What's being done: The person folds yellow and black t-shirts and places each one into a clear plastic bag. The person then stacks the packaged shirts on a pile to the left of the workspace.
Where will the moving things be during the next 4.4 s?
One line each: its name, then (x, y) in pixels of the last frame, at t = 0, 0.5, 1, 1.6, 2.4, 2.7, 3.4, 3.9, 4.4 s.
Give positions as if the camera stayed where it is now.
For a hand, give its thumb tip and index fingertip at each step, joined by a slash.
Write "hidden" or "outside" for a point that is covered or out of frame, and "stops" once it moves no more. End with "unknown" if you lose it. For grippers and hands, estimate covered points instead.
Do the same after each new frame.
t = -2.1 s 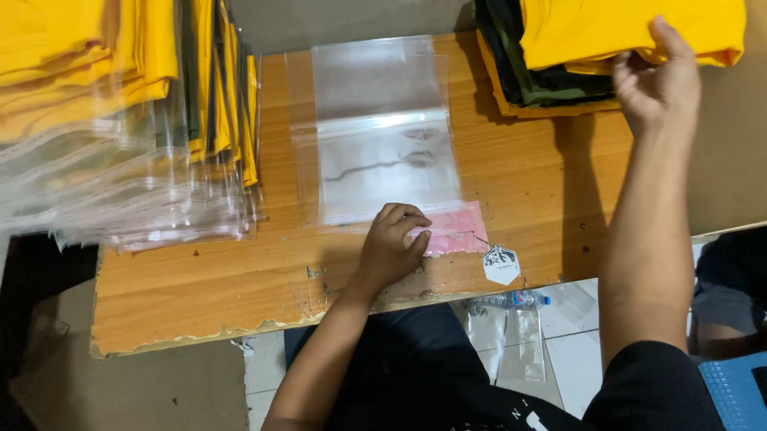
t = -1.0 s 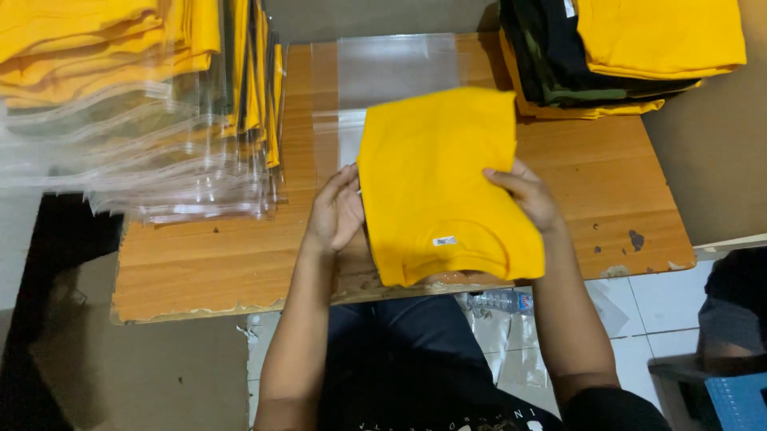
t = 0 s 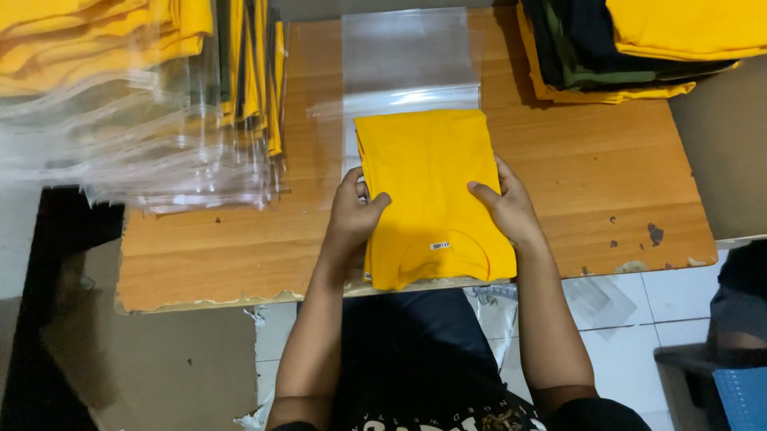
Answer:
yellow t-shirt with white neck label: (431, 198) (438, 195) (443, 213) (459, 243) (504, 240) (498, 273) (457, 265) (437, 245) (441, 234)
clear plastic bag: (401, 98) (401, 98) (401, 98) (401, 98) (406, 144) (409, 140) (418, 146) (422, 133) (443, 162)
left hand: (393, 199)/(381, 166) (431, 176)/(417, 158) (396, 154)/(405, 145) (457, 168)/(429, 142) (365, 168)/(367, 169) (391, 185)/(369, 162) (432, 191)/(442, 156) (412, 159)/(315, 122) (435, 201)/(347, 153)
right hand: (466, 190)/(480, 155) (405, 221)/(436, 141) (469, 238)/(458, 186) (473, 225)/(473, 173) (516, 224)/(519, 175) (511, 254)/(508, 199) (445, 244)/(449, 190) (462, 223)/(469, 176) (459, 213)/(473, 166)

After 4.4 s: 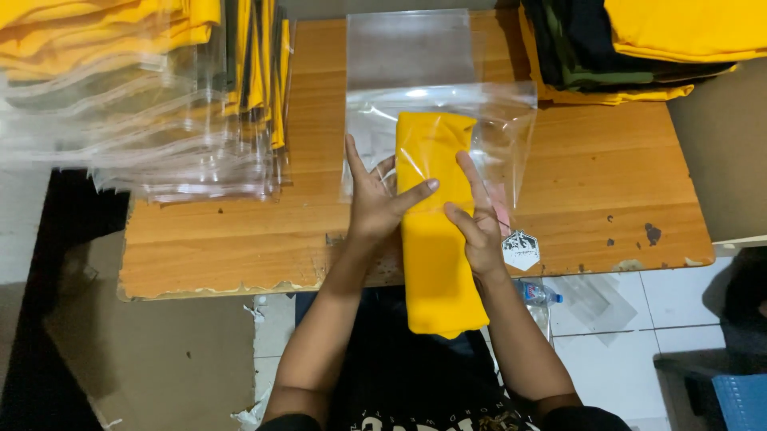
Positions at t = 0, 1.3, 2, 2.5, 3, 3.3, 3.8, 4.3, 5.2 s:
yellow t-shirt with white neck label: (439, 225) (440, 185) (435, 191) (431, 184) (443, 190) stops
clear plastic bag: (441, 150) (455, 200) (451, 188) (438, 184) (444, 188) (444, 184) (441, 178) (440, 179) (445, 182)
left hand: (433, 192)/(348, 145) (394, 189)/(391, 200) (398, 171)/(396, 182) (385, 173)/(388, 184) (368, 176)/(377, 192) (374, 180)/(377, 189) (376, 192)/(379, 192) (380, 191)/(379, 191) (387, 188)/(372, 183)
right hand: (457, 205)/(472, 159) (443, 172)/(456, 114) (432, 182)/(421, 130) (420, 217)/(431, 182) (391, 201)/(392, 162) (387, 199)/(385, 161) (385, 182)/(377, 142) (393, 147)/(439, 104) (394, 255)/(437, 187)

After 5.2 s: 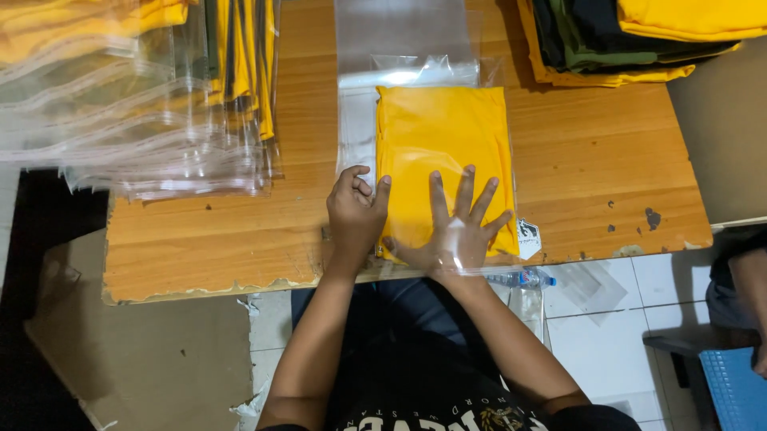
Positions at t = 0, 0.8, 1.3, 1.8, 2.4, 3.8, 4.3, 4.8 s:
yellow t-shirt with white neck label: (445, 174) (445, 177) (446, 176) (522, 82) (501, 79) (425, 153) (430, 156) (382, 141)
clear plastic bag: (445, 171) (445, 174) (446, 174) (522, 82) (501, 79) (428, 176) (433, 180) (385, 180)
left hand: (383, 179)/(367, 173) (366, 236)/(372, 239) (365, 238)/(374, 240) (379, 55)/(380, 41) outside (349, 246)/(342, 202) (389, 188)/(379, 167) (295, 231)/(282, 174)
right hand: (393, 248)/(436, 176) (527, 248)/(517, 240) (523, 242)/(515, 243) (650, 90)/(640, 95) outside (510, 222)/(509, 208) (483, 181)/(481, 175) (505, 195)/(499, 157)

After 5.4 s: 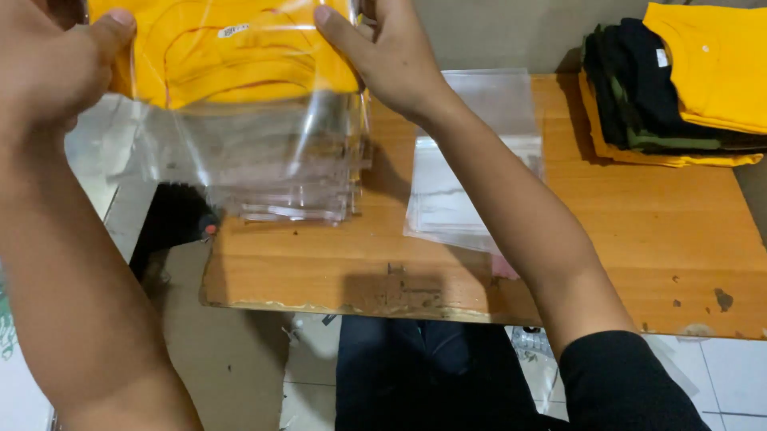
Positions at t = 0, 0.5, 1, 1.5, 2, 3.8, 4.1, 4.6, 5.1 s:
yellow t-shirt with white neck label: (234, 36) (221, 26) outside (253, 12) (266, 20) (272, 31) stops
clear plastic bag: (234, 72) (221, 47) outside (233, 26) (244, 33) (280, 44) stops
left hand: (126, 7)/outside (132, 5)/(125, 2) outside outside outside unknown
right hand: (323, 13)/(332, 18) outside (277, 20)/outside (276, 64)/outside (285, 71)/(272, 9) (515, 255)/(514, 243) (534, 265)/(533, 253) (620, 238)/(624, 225) (683, 109)/(715, 80)

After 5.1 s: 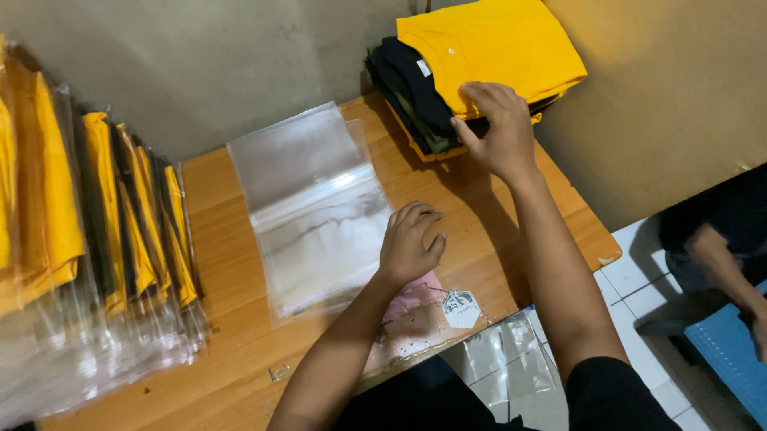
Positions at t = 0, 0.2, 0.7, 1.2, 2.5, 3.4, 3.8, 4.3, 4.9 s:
yellow t-shirt with small round sticker: (497, 53) (494, 51) (502, 54) (481, 244) (366, 266) (369, 267) (376, 298) (389, 325) (420, 292)
left hand: (441, 235)/(440, 217) (440, 234)/(440, 217) (449, 202)/(462, 193) (420, 202)/(457, 192) (330, 290)/(318, 267) (384, 316)/(366, 261) (321, 257)/(323, 238) (351, 249)/(332, 234) (341, 258)/(321, 235)
right hand: (454, 119)/(463, 90) (462, 112)/(460, 94) (554, 88)/(540, 97) (569, 297)/(533, 307) (408, 267)/(425, 257) (364, 317)/(363, 252) (404, 330)/(382, 274) (385, 341)/(366, 268) (426, 292)/(418, 232)

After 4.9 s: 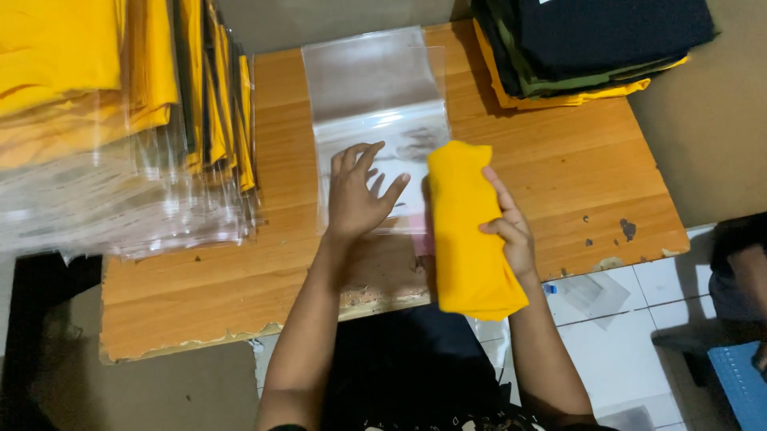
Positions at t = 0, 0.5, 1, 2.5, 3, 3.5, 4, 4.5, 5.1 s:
yellow t-shirt with small round sticker: (470, 232) (497, 223) (498, 224) (453, 273) (446, 257) (452, 256) (432, 255) (420, 257) (414, 245)
clear plastic bag: (381, 144) (383, 147) (383, 148) (380, 156) (381, 146) (387, 145) (391, 151) (399, 145) (393, 158)
left hand: (404, 177)/(387, 152) (382, 194)/(385, 190) (381, 195)/(384, 193) (376, 199)/(375, 182) (381, 197)/(382, 175) (401, 196)/(405, 173) (426, 215)/(428, 183) (382, 182)/(270, 167) (399, 210)/(320, 187)
right hand: (481, 231)/(486, 171) (509, 224)/(508, 172) (510, 224)/(509, 171) (480, 276)/(467, 207) (464, 261)/(459, 198) (462, 257)/(463, 198) (436, 250)/(436, 188) (435, 256)/(443, 196) (429, 242)/(437, 184)

